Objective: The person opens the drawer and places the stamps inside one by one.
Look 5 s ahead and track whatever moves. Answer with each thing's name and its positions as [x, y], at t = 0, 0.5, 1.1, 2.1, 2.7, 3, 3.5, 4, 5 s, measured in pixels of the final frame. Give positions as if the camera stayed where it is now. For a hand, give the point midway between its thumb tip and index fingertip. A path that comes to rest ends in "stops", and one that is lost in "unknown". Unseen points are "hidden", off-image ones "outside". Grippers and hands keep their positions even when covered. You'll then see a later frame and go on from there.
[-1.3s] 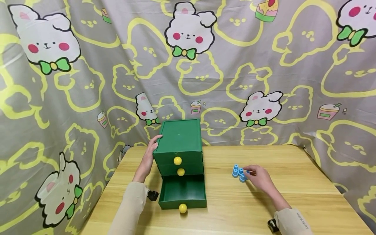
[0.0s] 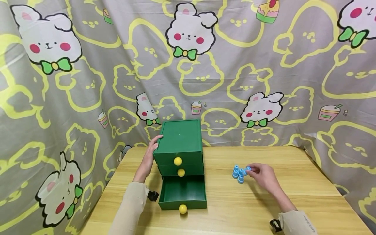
small blue stamp: [246, 171] [231, 172] [205, 178] [182, 187] [175, 190] [173, 191] [172, 192] stops
right hand: [248, 171] [233, 171] [205, 179] [181, 188] [174, 191] [171, 192] stops

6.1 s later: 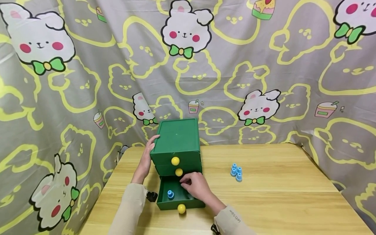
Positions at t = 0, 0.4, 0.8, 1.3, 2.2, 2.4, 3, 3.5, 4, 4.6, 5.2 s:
small blue stamp: [239, 177] [239, 177] [239, 177] [239, 177] [238, 179] [238, 179] [234, 179] [230, 178] [226, 180] [223, 182] [219, 182]
right hand: [181, 185] [183, 184] [187, 181] [206, 173] [237, 178] [237, 178] [235, 177] [232, 177] [226, 179] [224, 181] [220, 180]

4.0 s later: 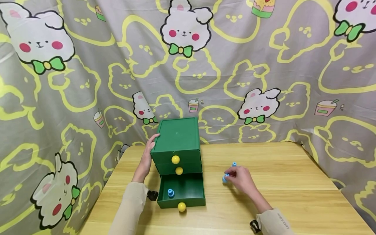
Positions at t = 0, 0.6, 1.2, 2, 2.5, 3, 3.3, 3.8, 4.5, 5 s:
small blue stamp: [226, 178] [223, 180] [219, 180] [205, 177] [197, 180] [194, 184] [193, 185] [190, 186] [185, 190] [183, 192]
right hand: [226, 177] [224, 179] [220, 179] [205, 177] [196, 180] [193, 184] [192, 185] [189, 186] [184, 190] [181, 193]

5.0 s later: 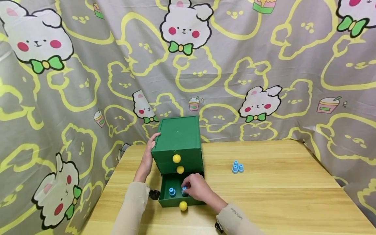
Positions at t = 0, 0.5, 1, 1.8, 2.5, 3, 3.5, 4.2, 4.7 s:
right hand: [182, 192] [180, 194] [180, 195] [179, 193] [180, 191] [181, 188] [181, 187] [190, 178] [220, 163]

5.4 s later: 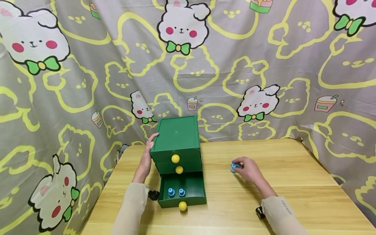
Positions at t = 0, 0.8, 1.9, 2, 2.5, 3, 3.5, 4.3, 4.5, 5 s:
small blue stamp: [233, 168] [232, 168] [212, 174] [210, 175] [199, 179] [191, 183] [189, 186] [187, 188] [186, 189] [182, 189]
right hand: [234, 167] [233, 167] [213, 173] [211, 175] [199, 179] [192, 183] [188, 186] [186, 189] [185, 189] [181, 191]

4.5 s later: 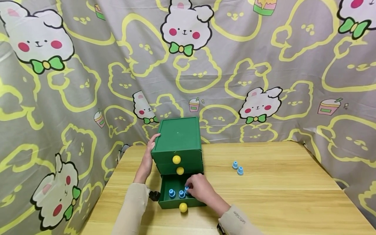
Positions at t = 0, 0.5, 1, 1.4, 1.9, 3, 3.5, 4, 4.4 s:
right hand: [186, 191] [182, 192] [183, 190] [194, 182] [223, 168] [240, 169] stops

